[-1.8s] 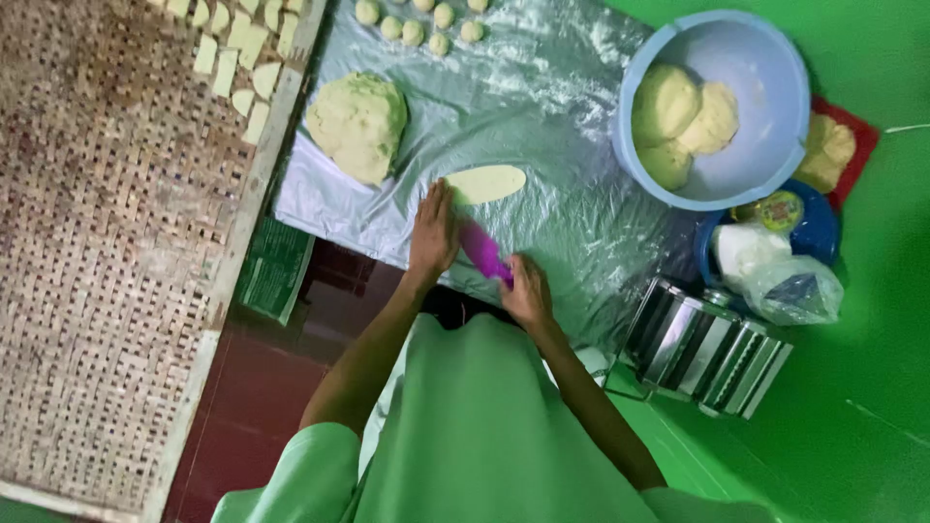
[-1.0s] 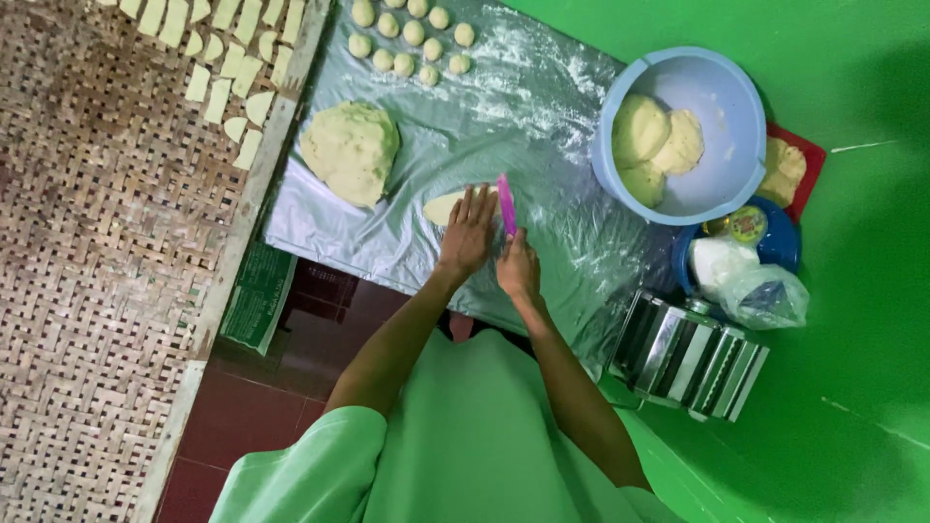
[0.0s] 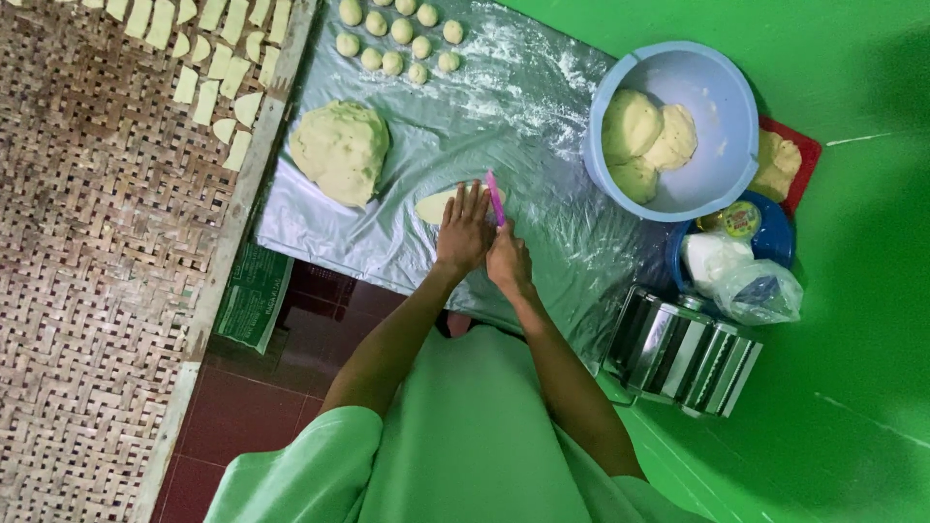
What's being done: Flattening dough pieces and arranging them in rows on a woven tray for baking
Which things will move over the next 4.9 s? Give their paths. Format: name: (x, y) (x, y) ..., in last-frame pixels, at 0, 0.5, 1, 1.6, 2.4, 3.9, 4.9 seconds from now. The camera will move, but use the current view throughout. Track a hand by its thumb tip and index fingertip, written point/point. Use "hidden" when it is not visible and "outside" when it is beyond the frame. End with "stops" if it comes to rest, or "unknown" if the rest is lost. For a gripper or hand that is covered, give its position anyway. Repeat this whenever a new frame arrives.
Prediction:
purple plastic spatula: (498, 212) (507, 228) (525, 241) (493, 215) (498, 232) (483, 212) (482, 228)
left hand: (493, 226)/(488, 189) (483, 220)/(483, 182) (470, 217)/(477, 191) (475, 224)/(476, 190) (462, 214)/(470, 187) (465, 220)/(463, 189) (462, 220)/(464, 192)
right hand: (498, 232)/(502, 230) (510, 259)/(513, 250) (526, 264)/(527, 261) (494, 233)/(498, 234) (498, 265)/(507, 250) (485, 230)/(490, 229) (482, 257)/(497, 241)

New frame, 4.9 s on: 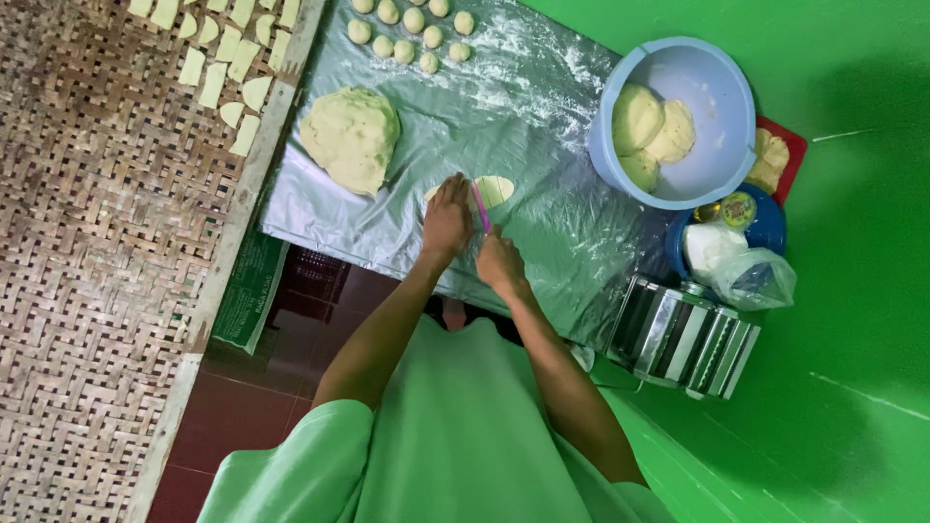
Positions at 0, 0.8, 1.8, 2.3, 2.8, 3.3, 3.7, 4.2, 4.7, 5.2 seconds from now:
purple plastic spatula: (484, 219) (499, 242) (466, 205) (468, 222) (471, 225) (475, 231) (481, 243) (454, 207) (450, 208) (457, 220)
left hand: (466, 211)/(467, 183) (444, 207)/(454, 181) (453, 215)/(454, 184) (454, 218)/(455, 188) (439, 212)/(443, 187) (440, 217)/(445, 190) stops
right hand: (484, 248)/(497, 233) (503, 274)/(508, 265) (469, 234)/(477, 222) (467, 247)/(474, 235) (475, 257)/(482, 245) (483, 264)/(488, 252) (488, 275)/(493, 264) (464, 226)/(469, 224) (457, 231)/(464, 225) (459, 252)/(471, 240)

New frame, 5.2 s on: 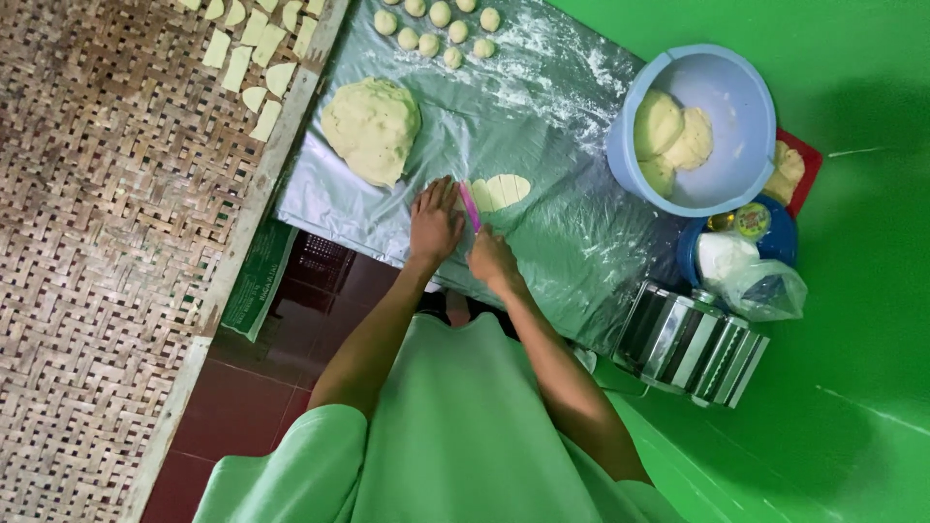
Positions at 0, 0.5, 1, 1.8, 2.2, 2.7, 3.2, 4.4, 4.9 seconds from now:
purple plastic spatula: (474, 218) (483, 233) (489, 249) (534, 254) (539, 255) stops
half-moon dough piece: hidden (456, 199) (456, 199) (446, 194) (451, 196) (465, 227) (457, 230) (359, 210) (246, 129)
pale dough strip: hidden (467, 196) (467, 196) (467, 196) (467, 196) (484, 197) (482, 194) (368, 185) (246, 96)
left hand: (460, 217)/(458, 184) (449, 215)/(458, 188) (448, 206)/(446, 192) (451, 197)/(449, 185) (455, 206)/(454, 192) (459, 221)/(455, 208) (464, 239)/(459, 207) (363, 196)/(361, 199) (245, 108)/(249, 120)
right hand: (471, 250)/(483, 239) (490, 266)/(497, 248) (499, 277)/(500, 271) (531, 267)/(542, 268) (535, 268)/(552, 262) (490, 193)/(487, 179) (487, 186)/(479, 175) (368, 160)/(369, 139) (234, 69)/(235, 51)

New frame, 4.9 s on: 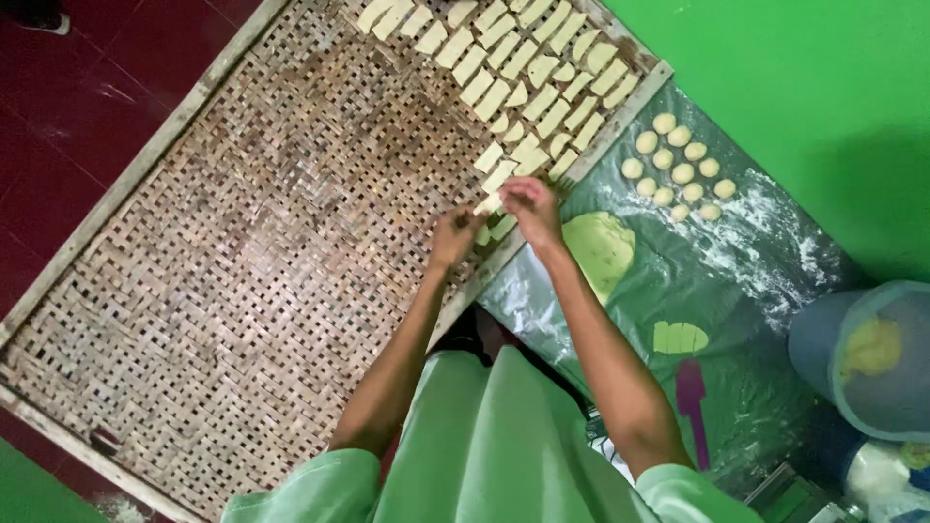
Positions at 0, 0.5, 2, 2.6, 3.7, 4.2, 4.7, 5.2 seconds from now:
half-moon dough piece: (481, 234) (468, 192) (451, 172) (449, 158) stops
pale dough strip: (488, 205) (472, 157) (468, 177) stops
pale dough strip: (661, 337) (661, 337) (661, 337) (661, 337) (661, 337) (661, 337) (661, 337) (654, 358)
left hand: (487, 217)/(482, 224) (471, 170)/(470, 180) (449, 175)/(443, 170) (442, 165)/(438, 163) (552, 306)/(559, 307) (622, 379)/(625, 369) (653, 368)/(662, 352) (649, 356)/(655, 343)
right hand: (502, 196)/(507, 180) (479, 143)/(478, 134) (452, 164)/(452, 153) (453, 148)/(454, 137) (599, 325)/(603, 315) (653, 386)/(657, 379) (654, 403)/(655, 395) (660, 404)/(658, 394)

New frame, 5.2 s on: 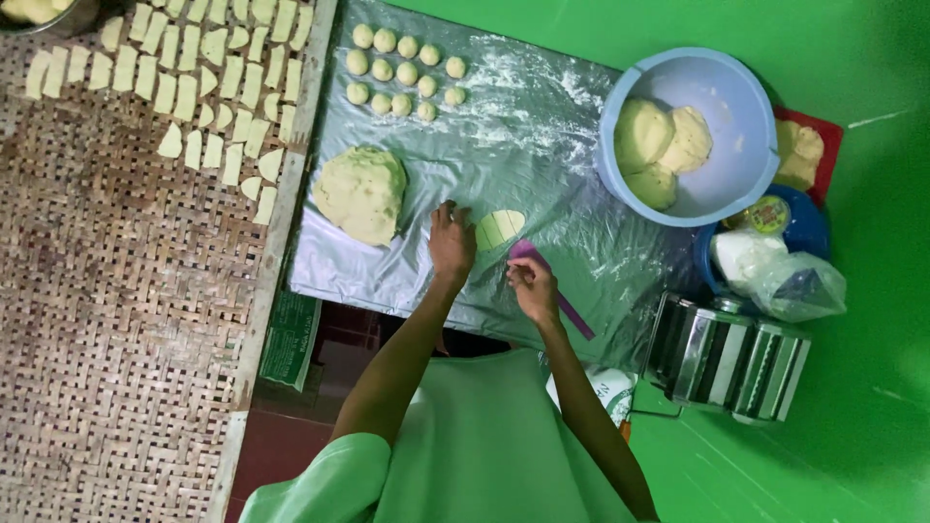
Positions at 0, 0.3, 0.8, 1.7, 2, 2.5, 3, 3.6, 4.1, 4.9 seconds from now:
pale dough strip: (468, 230) (466, 229) (466, 244) (451, 264) (467, 277) (414, 270) hidden hidden hidden (116, 136)
pale dough strip: (491, 230) (491, 230) (491, 230) (500, 241) (482, 255) (423, 238) (277, 198) (145, 144) (142, 138) (128, 142)
left hand: (471, 232)/(467, 215) (471, 225)/(467, 220) (464, 244)/(462, 238) (457, 264)/(456, 247) (471, 262)/(476, 246) (430, 260)/(425, 251) (284, 223)/(279, 216) (154, 169)/(157, 169) (144, 156)/(151, 161) (100, 142)/(95, 137)
right hand: (513, 272)/(507, 264) (513, 273)/(507, 265) (506, 237)/(501, 229) (501, 243)/(491, 228) (491, 244)/(480, 227) (429, 225)/(422, 202) (278, 185)/(278, 167) (151, 129)/(135, 119) (154, 127)/(144, 125) (133, 125)/(122, 116)

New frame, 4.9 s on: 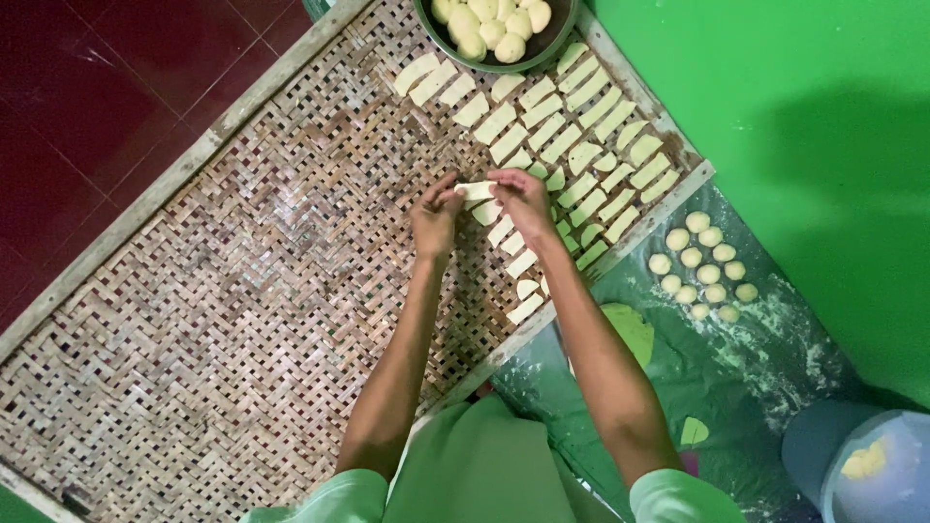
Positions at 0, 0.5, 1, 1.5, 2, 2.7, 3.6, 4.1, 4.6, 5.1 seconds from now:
pale dough strip: (475, 190) (478, 179) (477, 170) (462, 171) (462, 171) (462, 171) (462, 171) (462, 171) (462, 171) hidden
short pale dough strip: (689, 430) (689, 430) (689, 430) (689, 430) (689, 430) (689, 430) (688, 440) (628, 431) (501, 391) (431, 215)
small rounded dough piece: (700, 431) (700, 431) (700, 431) (700, 431) (700, 431) (678, 425) (713, 451) (680, 426) (512, 356) (443, 176)
left hand: (464, 191)/(452, 175) (468, 189)/(464, 184) (464, 184)/(460, 179) (499, 254)/(502, 248) (620, 414)/(626, 407) (660, 422)/(668, 411) (675, 422)/(669, 416) (619, 397)/(622, 391) (508, 361)/(499, 353) (440, 184)/(436, 189)
right hand: (491, 188)/(487, 173) (493, 170)/(494, 161) (490, 160)/(488, 158) (540, 230)/(541, 221) (646, 391)/(652, 383) (674, 422)/(681, 416) (719, 444)/(714, 436) (673, 424)/(678, 406) (511, 353)/(510, 322) (455, 174)/(456, 155)

